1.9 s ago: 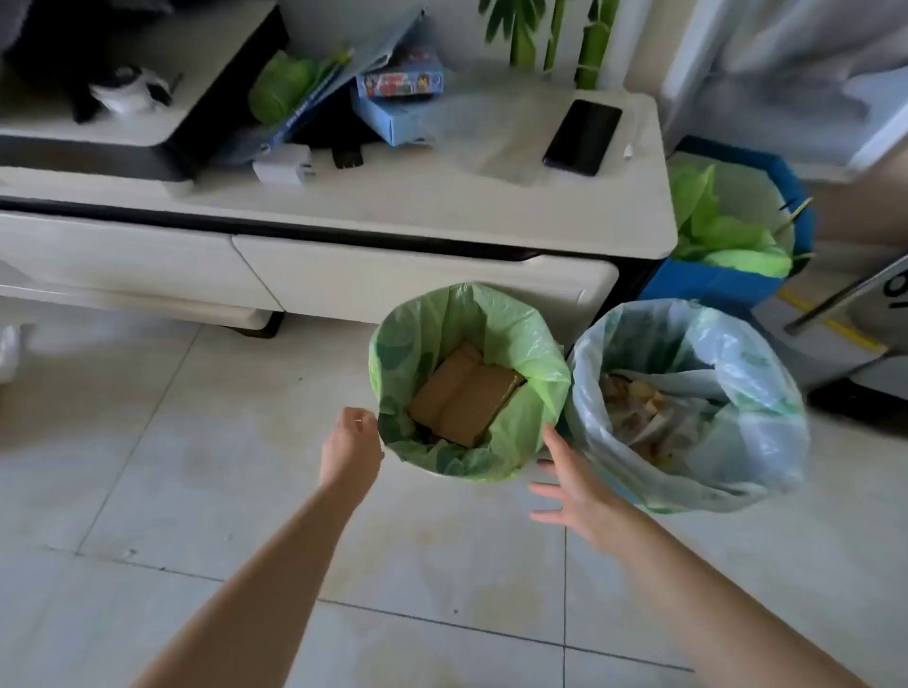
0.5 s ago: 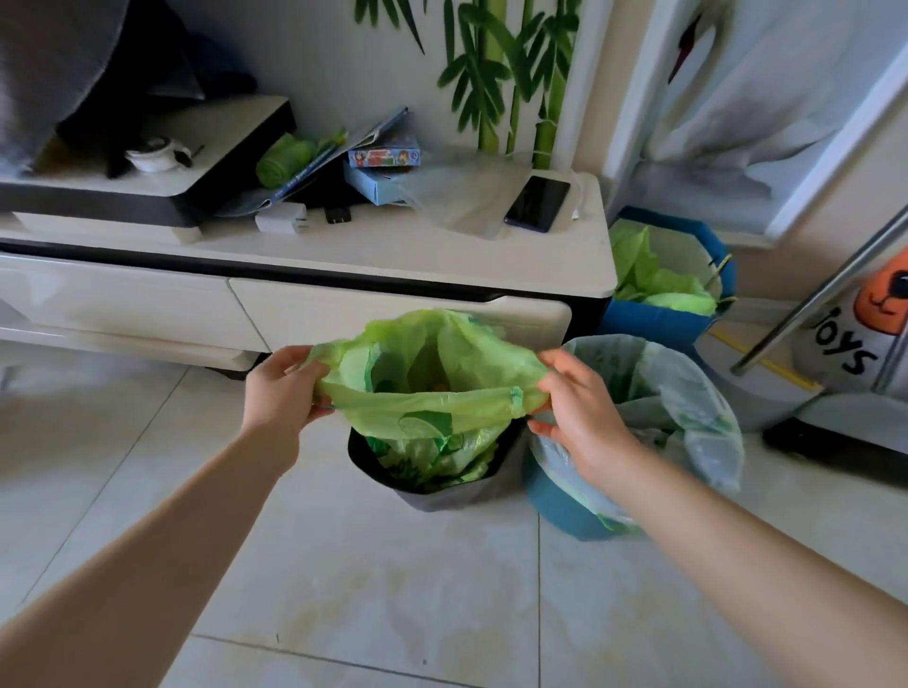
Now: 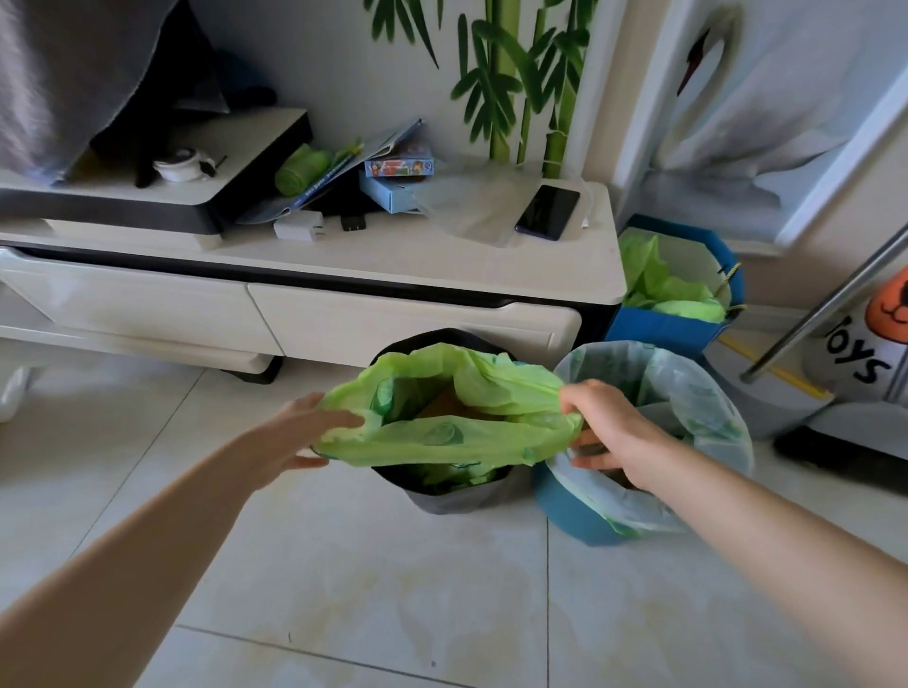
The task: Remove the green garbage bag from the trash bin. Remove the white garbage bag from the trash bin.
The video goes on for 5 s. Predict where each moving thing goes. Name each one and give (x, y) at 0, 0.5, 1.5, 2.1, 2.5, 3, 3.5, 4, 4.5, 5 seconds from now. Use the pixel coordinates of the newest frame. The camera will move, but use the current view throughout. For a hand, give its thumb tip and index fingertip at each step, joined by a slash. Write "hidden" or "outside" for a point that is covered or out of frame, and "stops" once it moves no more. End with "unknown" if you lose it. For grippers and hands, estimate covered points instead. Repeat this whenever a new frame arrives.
green garbage bag: (447, 411) (448, 402) (466, 375) outside (465, 650) (467, 679) (470, 663) (515, 656) stops
white garbage bag: (660, 426) (660, 426) (660, 426) (660, 426) (660, 426) (660, 426) (660, 426) (660, 426) (660, 426) (644, 435)
left hand: (363, 425)/(355, 408) (347, 344)/(353, 341) outside (136, 500)/(138, 515) (248, 594)/(259, 593) (320, 656)/(297, 639) (272, 640)/(281, 634) (440, 481)/(455, 481) (554, 460)/(554, 472) (556, 462)/(566, 460)
right hand: (560, 410)/(558, 405) (551, 345)/(551, 361) outside (760, 445)/(736, 470) (641, 558)/(640, 590) (612, 635)/(612, 639) (627, 595)/(615, 582) (746, 524)/(731, 536) (768, 488)/(758, 493) (736, 469)/(729, 477)

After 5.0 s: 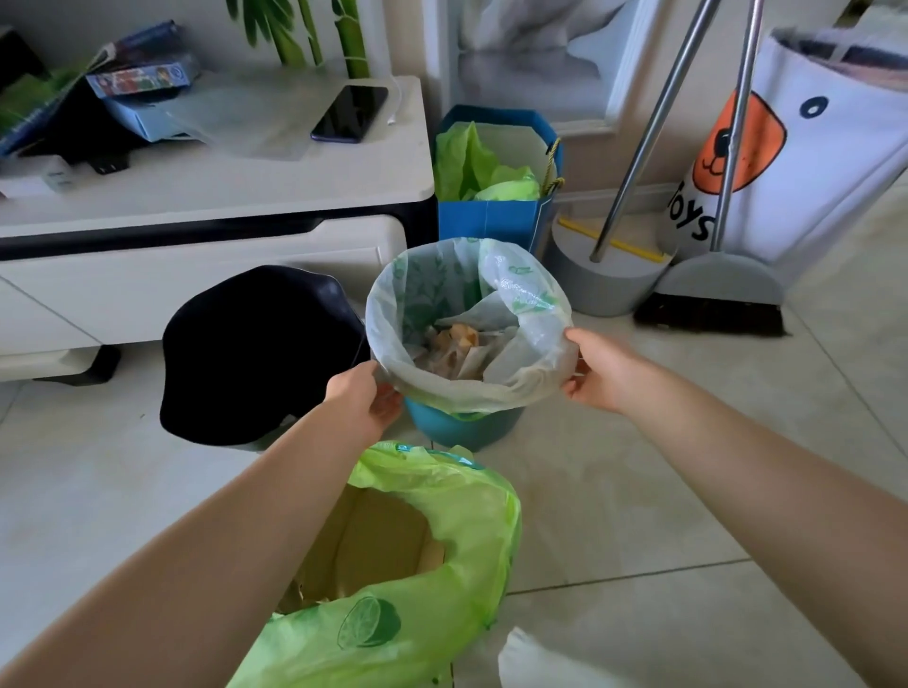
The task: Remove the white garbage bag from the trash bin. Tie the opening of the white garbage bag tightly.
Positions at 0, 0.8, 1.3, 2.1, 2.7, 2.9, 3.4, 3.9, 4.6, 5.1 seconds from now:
white garbage bag: (468, 326) (463, 298) (461, 251) (758, 151) outside outside (695, 602) (647, 608) (643, 585) (640, 589)
left hand: (386, 376)/(396, 371) (345, 271)/(342, 261) (292, 158)/(265, 152) outside unknown
right hand: (561, 338)/(555, 347) (579, 241)/(570, 215) (598, 133)/(606, 100) unknown

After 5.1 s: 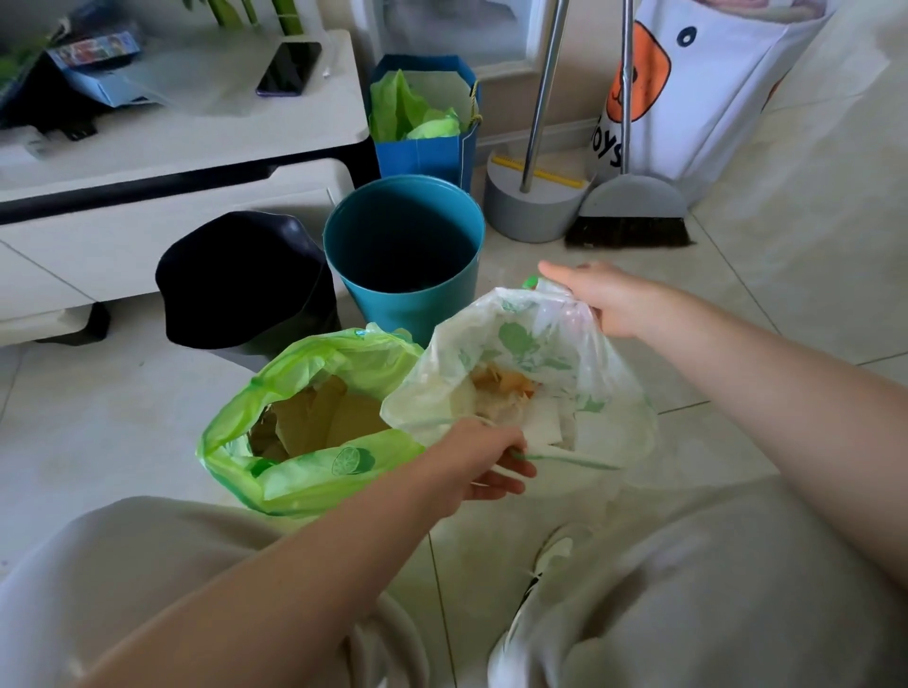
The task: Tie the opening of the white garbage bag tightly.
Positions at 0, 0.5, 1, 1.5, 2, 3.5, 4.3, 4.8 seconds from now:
white garbage bag: (522, 386) (530, 424) (551, 431) (529, 434) (524, 470) (557, 498) (543, 497) (570, 487)
left hand: (524, 446)/(525, 451) (469, 393)/(476, 401) (459, 351)/(468, 360) (455, 224)/(470, 232) (466, 149)/(495, 158) (565, 329)/(572, 266) (542, 309)/(516, 337) (525, 320)/(533, 305)
right hand: (531, 267)/(541, 290) (577, 340)/(576, 356) (577, 325)/(596, 338) (630, 172)/(625, 200) (620, 152)/(629, 149) (541, 194)/(528, 211) (605, 58)/(592, 72) (554, 120)/(540, 129)

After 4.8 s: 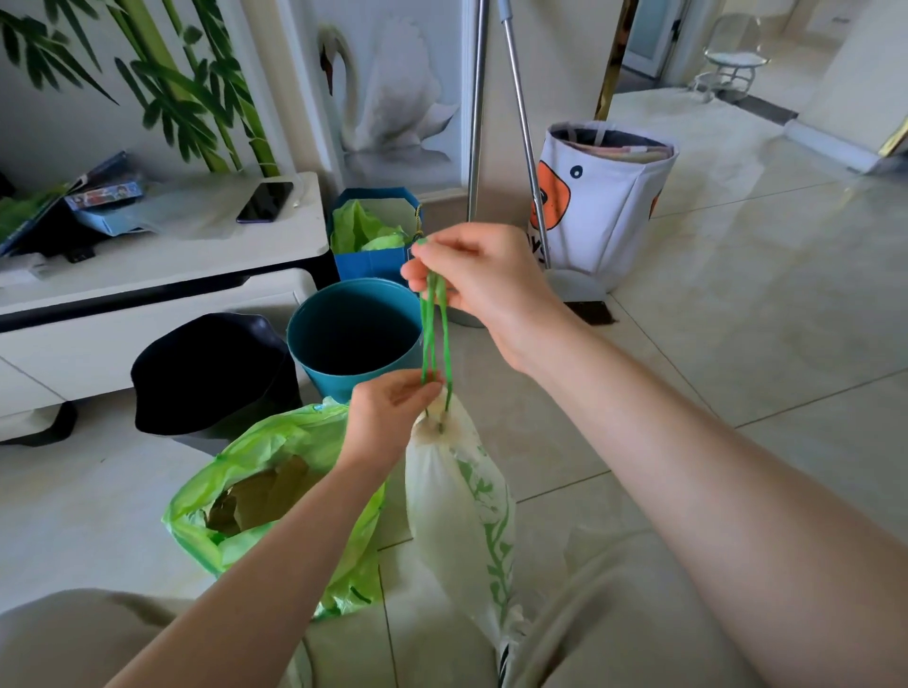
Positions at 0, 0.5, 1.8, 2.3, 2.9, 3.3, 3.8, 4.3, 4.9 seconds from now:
white garbage bag: (463, 514) (427, 535) (415, 537) (418, 535) (410, 539) (411, 543) (399, 540) (399, 535) (402, 531)
left hand: (438, 387)/(441, 375) (406, 385)/(413, 393) (414, 418)/(415, 436) (402, 390)/(412, 401) (399, 408)/(401, 421) (384, 417)/(389, 409) (393, 402)/(393, 403) stops
right hand: (423, 253)/(414, 259) (459, 281)/(460, 298) (444, 324)/(435, 341) (428, 391)/(438, 421) (401, 420)/(400, 408) (396, 421)/(396, 421) (405, 414)/(391, 412) (408, 412)/(413, 408) (477, 321)/(465, 341)

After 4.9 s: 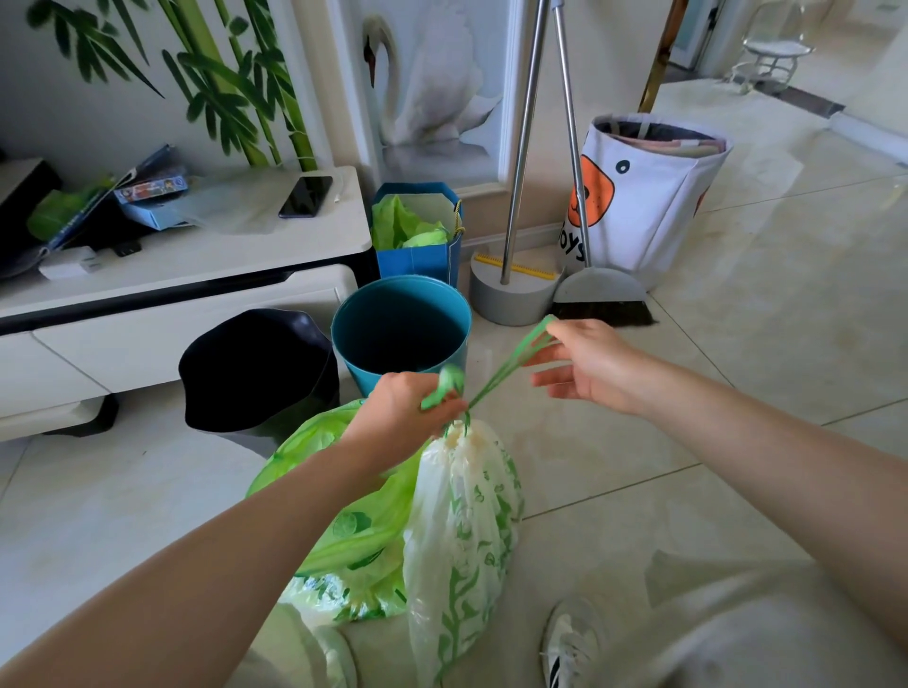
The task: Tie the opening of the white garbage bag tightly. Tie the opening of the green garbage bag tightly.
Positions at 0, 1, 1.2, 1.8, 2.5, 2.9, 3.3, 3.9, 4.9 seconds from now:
green garbage bag: (348, 522) (348, 522) (348, 522) (348, 522) (326, 509) (313, 504) (290, 515) (272, 539) (211, 566)
white garbage bag: (461, 539) (525, 471) (521, 473) (512, 474) (491, 485) stops
left hand: (460, 404)/(454, 413) (436, 414)/(430, 434) (418, 450)/(414, 459) (308, 470)/(316, 472) (267, 575)/(228, 570) (219, 538)/(230, 543) (186, 471)/(185, 472) (136, 538)/(82, 532) (123, 437)/(118, 427)
right hand: (545, 324)/(531, 344) (620, 296)/(605, 335) (603, 315)/(599, 344) (517, 354)/(498, 343) (394, 420)/(408, 407) (400, 412)/(391, 417) (359, 415)/(363, 412) (373, 428)/(371, 430) (312, 365)/(311, 383)

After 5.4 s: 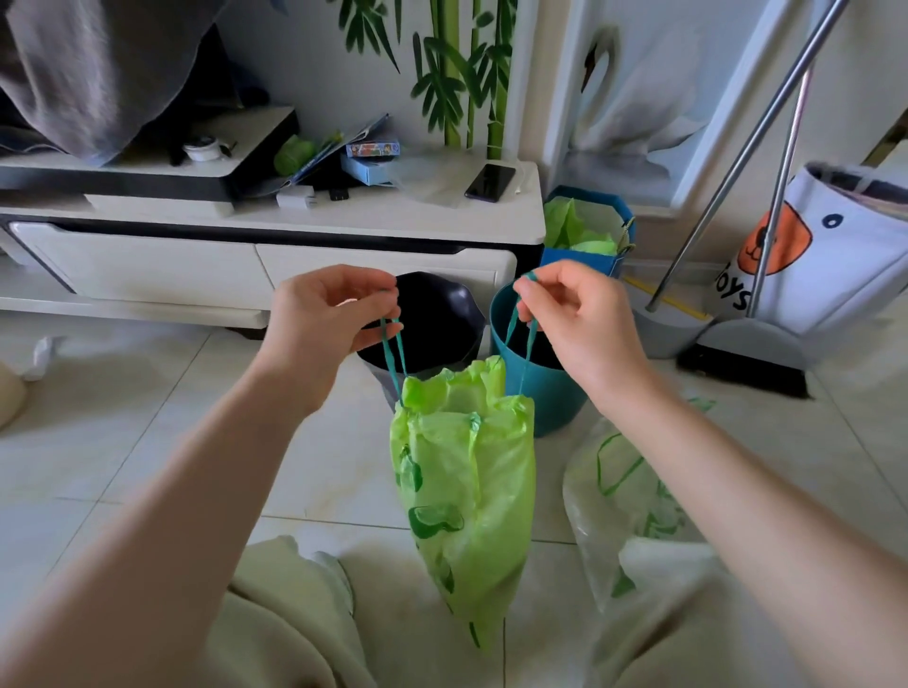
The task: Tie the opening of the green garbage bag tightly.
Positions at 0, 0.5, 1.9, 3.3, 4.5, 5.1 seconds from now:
green garbage bag: (464, 489) (490, 497) (558, 504) (486, 498) (508, 500) (496, 460)
left hand: (391, 305)/(393, 293) (441, 317)/(462, 305) (515, 393)/(490, 419) (465, 366)/(474, 383) (489, 356)/(502, 386) (486, 353)/(503, 356)
right hand: (525, 286)/(522, 293) (522, 293)/(520, 301) (542, 274)/(542, 293) (588, 266)/(575, 277) (500, 341)/(518, 380) (486, 371)/(478, 354)

